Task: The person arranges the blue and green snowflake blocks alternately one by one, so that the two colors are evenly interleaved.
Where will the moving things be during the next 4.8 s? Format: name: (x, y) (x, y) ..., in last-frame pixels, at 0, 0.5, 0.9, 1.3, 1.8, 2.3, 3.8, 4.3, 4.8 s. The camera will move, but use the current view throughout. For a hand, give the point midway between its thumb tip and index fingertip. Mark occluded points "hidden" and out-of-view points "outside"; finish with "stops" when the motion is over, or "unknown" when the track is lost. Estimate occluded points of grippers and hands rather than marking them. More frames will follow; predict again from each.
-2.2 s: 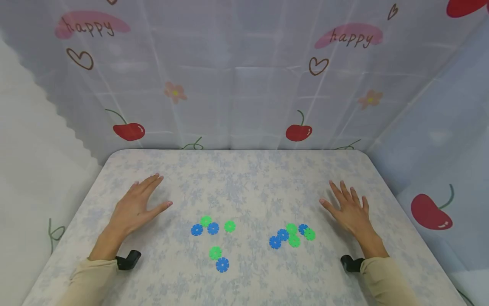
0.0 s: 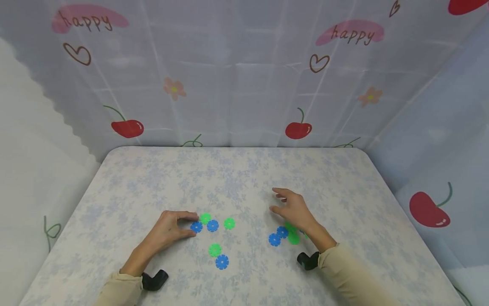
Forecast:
blue snowflake block: (196, 227) (196, 226) (197, 220) (203, 196) (205, 191) stops
green snowflake block: (229, 224) (229, 224) (229, 224) (229, 224) (228, 228) (230, 227) (230, 216) (221, 203) (218, 195)
left hand: (200, 227) (200, 227) (201, 217) (207, 195) (208, 189) stops
right hand: (273, 199) (243, 215) (231, 222) (229, 224) (228, 228) (228, 230) (229, 217) (221, 203) (218, 195)

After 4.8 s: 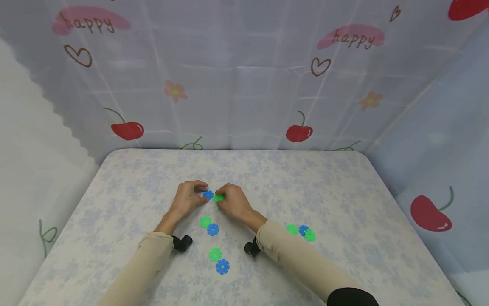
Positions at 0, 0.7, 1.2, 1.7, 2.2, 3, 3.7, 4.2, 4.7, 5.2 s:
left hand: (210, 193) (210, 193) (210, 192) (210, 192) (211, 192) (210, 192) (218, 194) stops
right hand: (218, 198) (218, 196) (218, 195) (218, 195) (219, 194) (225, 222) (216, 230) (214, 234) stops

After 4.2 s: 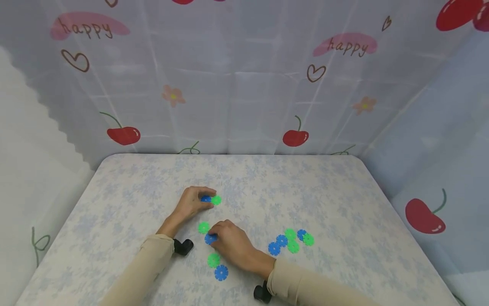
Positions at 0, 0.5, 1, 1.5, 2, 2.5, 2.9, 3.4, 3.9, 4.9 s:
blue snowflake block: (211, 239) (211, 240) (211, 241) (217, 232) (223, 216) (227, 206) (227, 202) stops
right hand: (212, 238) (211, 240) (211, 242) (216, 233) (224, 216) (228, 207) (228, 203) stops

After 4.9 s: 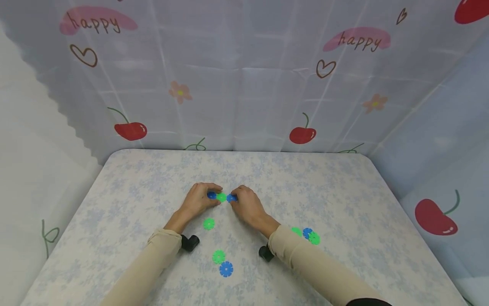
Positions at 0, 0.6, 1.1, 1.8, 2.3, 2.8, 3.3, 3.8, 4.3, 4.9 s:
green snowflake block: (209, 224) (209, 224) (209, 224) (209, 223) (212, 225) (220, 230) (233, 221) (241, 204) (241, 199) (242, 199)
left hand: (224, 196) (224, 196) (224, 196) (224, 195) (223, 195) (226, 196) (234, 196) stops
right hand: (232, 198) (232, 198) (226, 205) (209, 225) (211, 226) (220, 231) (233, 221) (242, 204) (242, 199) (241, 198)

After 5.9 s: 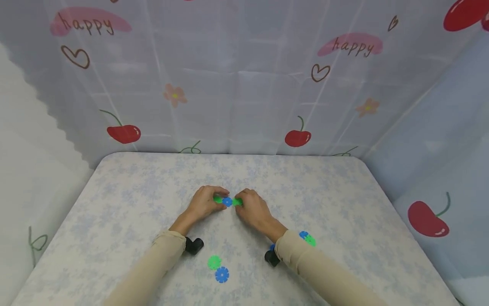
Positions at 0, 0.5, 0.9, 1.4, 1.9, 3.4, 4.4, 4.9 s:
blue snowflake block: (222, 275) (222, 275) (222, 275) (222, 275) (222, 275) (222, 280) (226, 274) (236, 245)
right hand: (238, 202) (237, 202) (238, 202) (239, 205) (229, 248) (222, 281) (226, 276) (236, 247)

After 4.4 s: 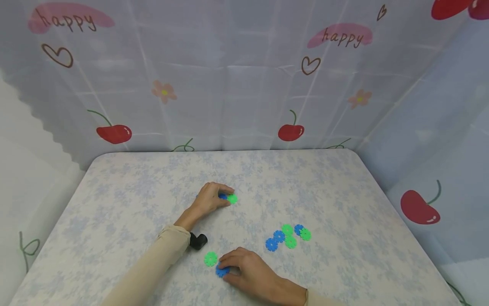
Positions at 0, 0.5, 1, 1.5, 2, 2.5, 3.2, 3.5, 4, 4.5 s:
blue snowflake block: (222, 270) (232, 241) (238, 220) (243, 203) stops
right hand: (222, 272) (231, 243) (237, 222) (244, 204) (243, 200) (243, 199) (244, 203) (232, 224) (213, 256) (210, 264)

